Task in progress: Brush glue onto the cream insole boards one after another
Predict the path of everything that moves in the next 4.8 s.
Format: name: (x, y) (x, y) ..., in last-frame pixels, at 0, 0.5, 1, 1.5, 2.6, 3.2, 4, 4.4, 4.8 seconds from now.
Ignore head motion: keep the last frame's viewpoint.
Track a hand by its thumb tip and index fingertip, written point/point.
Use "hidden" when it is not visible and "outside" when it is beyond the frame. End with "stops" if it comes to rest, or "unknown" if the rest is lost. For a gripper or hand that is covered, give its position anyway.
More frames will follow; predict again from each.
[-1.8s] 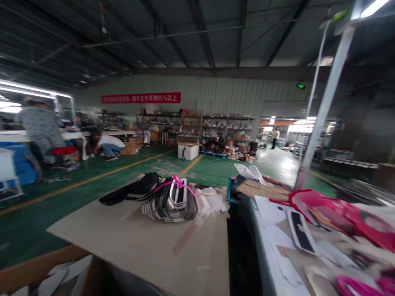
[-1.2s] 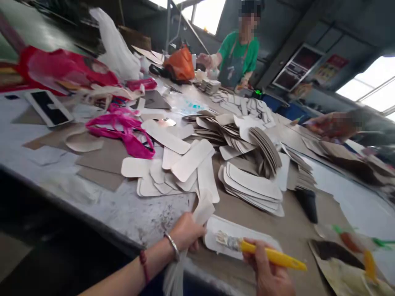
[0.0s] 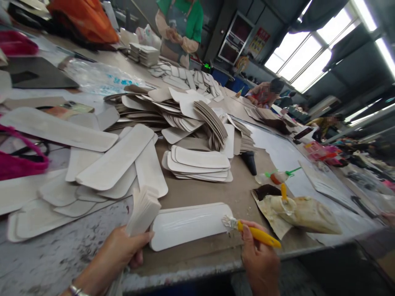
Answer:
yellow-handled glue brush: (251, 231) (256, 225) (207, 208) (179, 230) hidden (173, 215) (199, 225) (225, 216) (223, 213)
bundle of white fabric strips: (135, 230) (131, 228) (122, 229) (129, 248) (129, 234) (134, 228) (135, 230) (140, 227) (144, 222)
white fabric strip: hidden hidden hidden (147, 237) hidden (195, 239) (190, 234) (194, 225) (196, 223)
left hand: (157, 228)/(147, 247) (153, 228)/(148, 242) (147, 233)/(144, 242) (156, 247)/(158, 261) (153, 229)/(150, 238) (152, 228)/(149, 240) (157, 224)/(145, 245) (161, 226)/(147, 252) (163, 225)/(148, 251)
right hand: (246, 227)/(243, 224) (250, 219)/(246, 217) (190, 208)/(190, 212) (159, 232)/(161, 244) unknown

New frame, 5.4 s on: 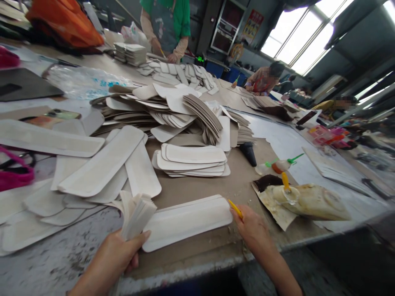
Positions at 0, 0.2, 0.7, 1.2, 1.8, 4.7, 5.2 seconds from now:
yellow-handled glue brush: (237, 211) (245, 212) (244, 223) (236, 223) (236, 223) (302, 188) (302, 197)
bundle of white fabric strips: (133, 228) (122, 232) (91, 259) (85, 253) (87, 251) hidden hidden
cream insole board: (188, 223) (186, 225) (173, 239) (166, 241) (168, 237) hidden (61, 163)
white fabric strip: (188, 223) (186, 225) (173, 240) (165, 242) (168, 237) hidden (61, 163)
left hand: (151, 229)/(139, 252) (148, 229)/(138, 250) (123, 240)/(118, 251) (118, 242)/(120, 236) (119, 236)/(121, 237) unknown
right hand: (234, 209)/(232, 216) (231, 209)/(233, 217) (222, 219)/(226, 228) (219, 218)/(223, 228) (222, 214)/(225, 229) (294, 184)/(295, 188) unknown

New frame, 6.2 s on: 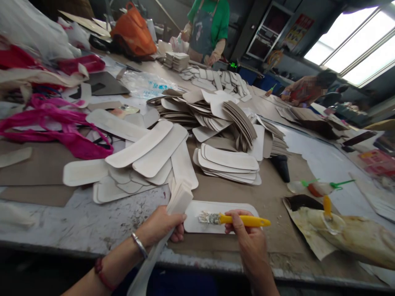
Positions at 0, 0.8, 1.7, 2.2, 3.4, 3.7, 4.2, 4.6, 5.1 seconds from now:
yellow-handled glue brush: (235, 220) (228, 220) (286, 236) (296, 239) (252, 241) (246, 247) (198, 205) (195, 206) (259, 218)
bundle of white fabric strips: (170, 218) (171, 216) (173, 213) (170, 212) (168, 239) (162, 224) (168, 216) stops
white fabric strip: hidden hidden hidden hidden (218, 261) (231, 259) (221, 243) (219, 240) (217, 220)
left hand: (190, 216)/(184, 230) (193, 216)/(184, 231) (190, 215)/(183, 232) (189, 214)/(179, 230) (191, 231)/(190, 246) (184, 216)/(179, 223) (185, 214)/(179, 224) (188, 212)/(181, 225) (189, 212)/(179, 231)
right hand: (232, 213)/(227, 215) (228, 212)/(224, 215) (279, 228)/(275, 229) (292, 232)/(287, 231) (240, 216)/(235, 219) (228, 249)/(239, 263) (194, 214)/(198, 219) (192, 213)/(194, 216) (250, 218)/(251, 225)

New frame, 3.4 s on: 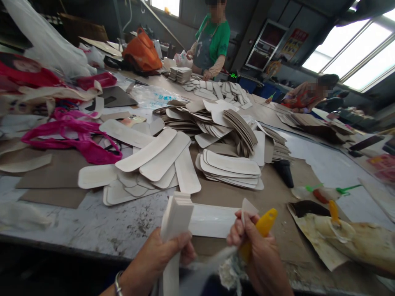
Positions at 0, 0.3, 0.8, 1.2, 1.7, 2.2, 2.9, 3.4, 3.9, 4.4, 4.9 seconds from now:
yellow-handled glue brush: (253, 241) (248, 250) (201, 209) (198, 210) (262, 223) (252, 220) (270, 227) (276, 229) (270, 233) (266, 233) (269, 231)
bundle of white fabric strips: (173, 238) (166, 226) (172, 219) (173, 220) (173, 220) (179, 213) (182, 214) (166, 222) (149, 226) (146, 216) (124, 203)
cream insole board: (216, 222) (216, 222) (216, 222) (216, 222) (216, 222) (216, 222) (216, 222) (221, 222) (210, 224) (199, 221) (173, 174)
white fabric strip: (219, 258) (232, 259) (224, 246) (222, 243) (219, 223) (220, 221) (224, 221) (221, 223) (210, 224) (199, 222) (173, 174)
left hand: (194, 231)/(193, 246) (187, 218)/(183, 226) (188, 217)/(183, 227) (191, 215)/(185, 228) (192, 215)/(182, 233) (195, 215)/(185, 234) (197, 216)/(187, 235) (185, 213)/(183, 222) (170, 218)/(159, 230) (164, 213)/(146, 233) (150, 190)/(139, 198)
right hand: (240, 216)/(236, 221) (230, 251)/(241, 265) (197, 217)/(201, 222) (195, 217)/(197, 220) (253, 223)/(254, 231) (251, 223)/(252, 225) (267, 225)/(264, 231) (260, 223)/(262, 228) (254, 220)/(254, 227) (252, 209)/(248, 222) (267, 206)/(254, 212)

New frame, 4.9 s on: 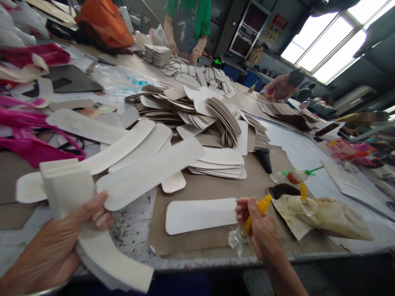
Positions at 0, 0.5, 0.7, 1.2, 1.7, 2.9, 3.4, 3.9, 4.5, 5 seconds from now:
yellow-handled glue brush: (252, 220) (217, 213) (206, 214) (245, 218) (225, 237) (222, 223) (205, 224) (251, 217) (239, 234) (187, 223)
bundle of white fabric strips: (83, 218) (151, 224) (153, 221) (153, 220) (151, 224) (151, 224) (152, 224) (152, 222) (146, 227) (149, 239)
cream insole board: (151, 173) (148, 155) stops
white fabric strip: (151, 173) (148, 155) stops
left hand: (120, 196)/(106, 207) (170, 217)/(161, 235) (169, 219)/(160, 235) (169, 220)/(159, 244) (170, 224)/(162, 245) (167, 222)/(162, 241) (169, 224)/(163, 240) (169, 223)/(162, 241) (168, 224)/(158, 242) (177, 245)/(175, 246)
right hand: (250, 197)/(238, 202) (224, 201)/(212, 208) (197, 206)/(200, 211) (237, 210)/(238, 214) (220, 227)/(217, 229) (207, 215)/(209, 219) (198, 217)/(198, 222) (244, 209)/(244, 212) (227, 227)/(226, 231) (163, 227)/(172, 230)

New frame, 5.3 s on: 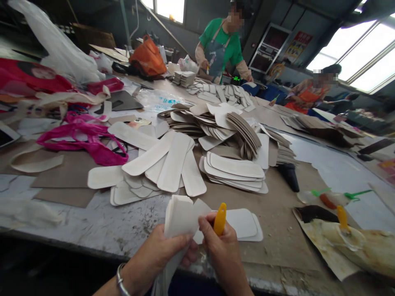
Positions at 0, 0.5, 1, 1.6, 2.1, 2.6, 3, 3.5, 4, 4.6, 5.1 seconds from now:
yellow-handled glue brush: (218, 226) (252, 233) (247, 254) (199, 214) (194, 215) (261, 226) (251, 226) (261, 229) (275, 234) (278, 242) (269, 236)
bundle of white fabric strips: (176, 234) (172, 241) (167, 232) (165, 223) (167, 222) (169, 224) (173, 222) (173, 222) (167, 226) (158, 234) (154, 232)
cream insole board: (230, 224) (230, 224) (230, 224) (230, 224) (230, 224) (230, 224) (230, 224) (230, 224) (220, 227) (220, 234) (213, 225)
white fabric strip: (199, 214) (214, 225) (220, 266) (220, 239) (219, 237) (217, 227) (216, 226) (218, 226) (218, 229) (221, 236) (213, 229)
left hand: (199, 233)/(197, 237) (195, 241)/(192, 240) (183, 230)/(176, 243) (181, 224)/(175, 234) (186, 219)/(178, 232) (186, 221)/(173, 243) (188, 221)/(178, 244) (190, 221)/(179, 245) (186, 225)/(172, 241) (179, 226)/(173, 234) (177, 220)/(170, 225)
right hand: (200, 218)/(202, 224) (242, 213)/(246, 217) (222, 256)/(230, 270) (194, 219)/(197, 223) (193, 218)/(194, 221) (250, 226)/(253, 235) (249, 226)/(251, 232) (259, 229)/(260, 233) (255, 229)/(260, 242) (259, 234)/(259, 248) (254, 227)/(256, 245)

